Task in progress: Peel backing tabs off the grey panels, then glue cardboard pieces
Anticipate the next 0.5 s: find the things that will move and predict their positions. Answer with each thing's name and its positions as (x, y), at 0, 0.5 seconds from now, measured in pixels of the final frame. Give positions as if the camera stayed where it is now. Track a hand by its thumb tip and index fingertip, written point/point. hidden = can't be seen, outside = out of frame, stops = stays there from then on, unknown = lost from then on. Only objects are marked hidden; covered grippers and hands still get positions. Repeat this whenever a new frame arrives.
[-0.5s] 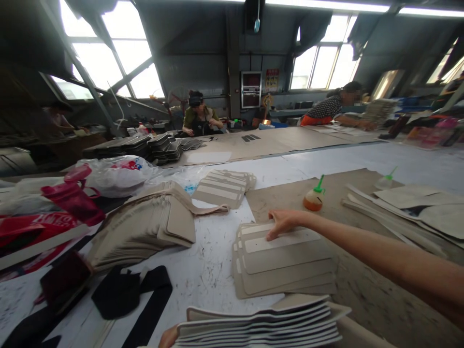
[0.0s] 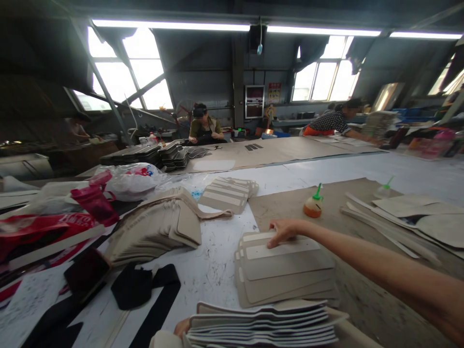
right hand: (270, 247)/(269, 232) (287, 283)/(275, 257)

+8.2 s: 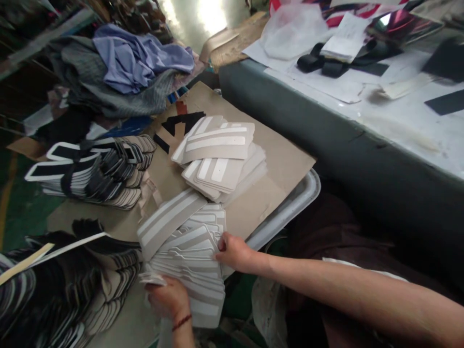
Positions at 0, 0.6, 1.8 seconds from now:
stack of grey panels with white strips: (185, 253) (186, 245) (181, 225)
bundle of white backing strips: (152, 277) (142, 260) (134, 245)
left hand: (164, 273)/(158, 277) (152, 255)/(146, 259) (151, 238)/(138, 243)
right hand: (219, 260)/(222, 252) (211, 251)/(218, 235) (206, 246)/(212, 254)

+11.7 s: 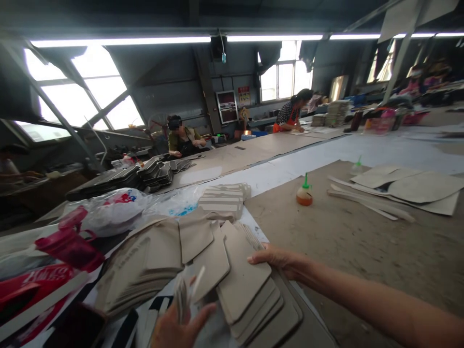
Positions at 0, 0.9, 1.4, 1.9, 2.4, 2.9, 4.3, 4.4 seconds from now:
bundle of white backing strips: (184, 298) (338, 279) (306, 266) (277, 278) (268, 265) (234, 277) outside outside
stack of plain cardboard pieces: (250, 285) (394, 320) (319, 315) (291, 320) (284, 322) (288, 312) (270, 279) (272, 283)
left hand: (205, 299)/(192, 280) (364, 284)/(353, 281) (341, 271)/(329, 278) (312, 285)/(289, 275) (297, 275)/(284, 272) (262, 280)/(251, 299) (274, 347)/outside outside
right hand: (251, 260)/(245, 251) (395, 304)/(373, 291) (342, 283)/(333, 282) (325, 301)/(319, 267) (321, 272)/(313, 257) (309, 260)/(301, 228) (317, 273)/(308, 240) (323, 277)/(312, 241)

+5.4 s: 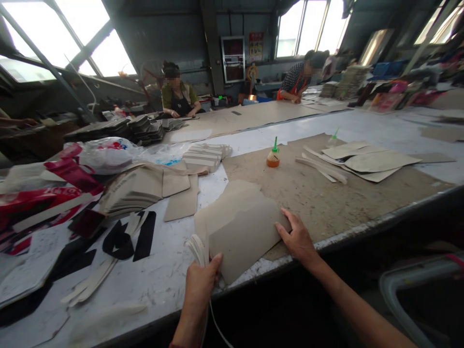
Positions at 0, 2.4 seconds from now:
stack of plain cardboard pieces: (239, 230) (246, 204)
right hand: (279, 222)/(280, 208) (266, 158)/(275, 155)

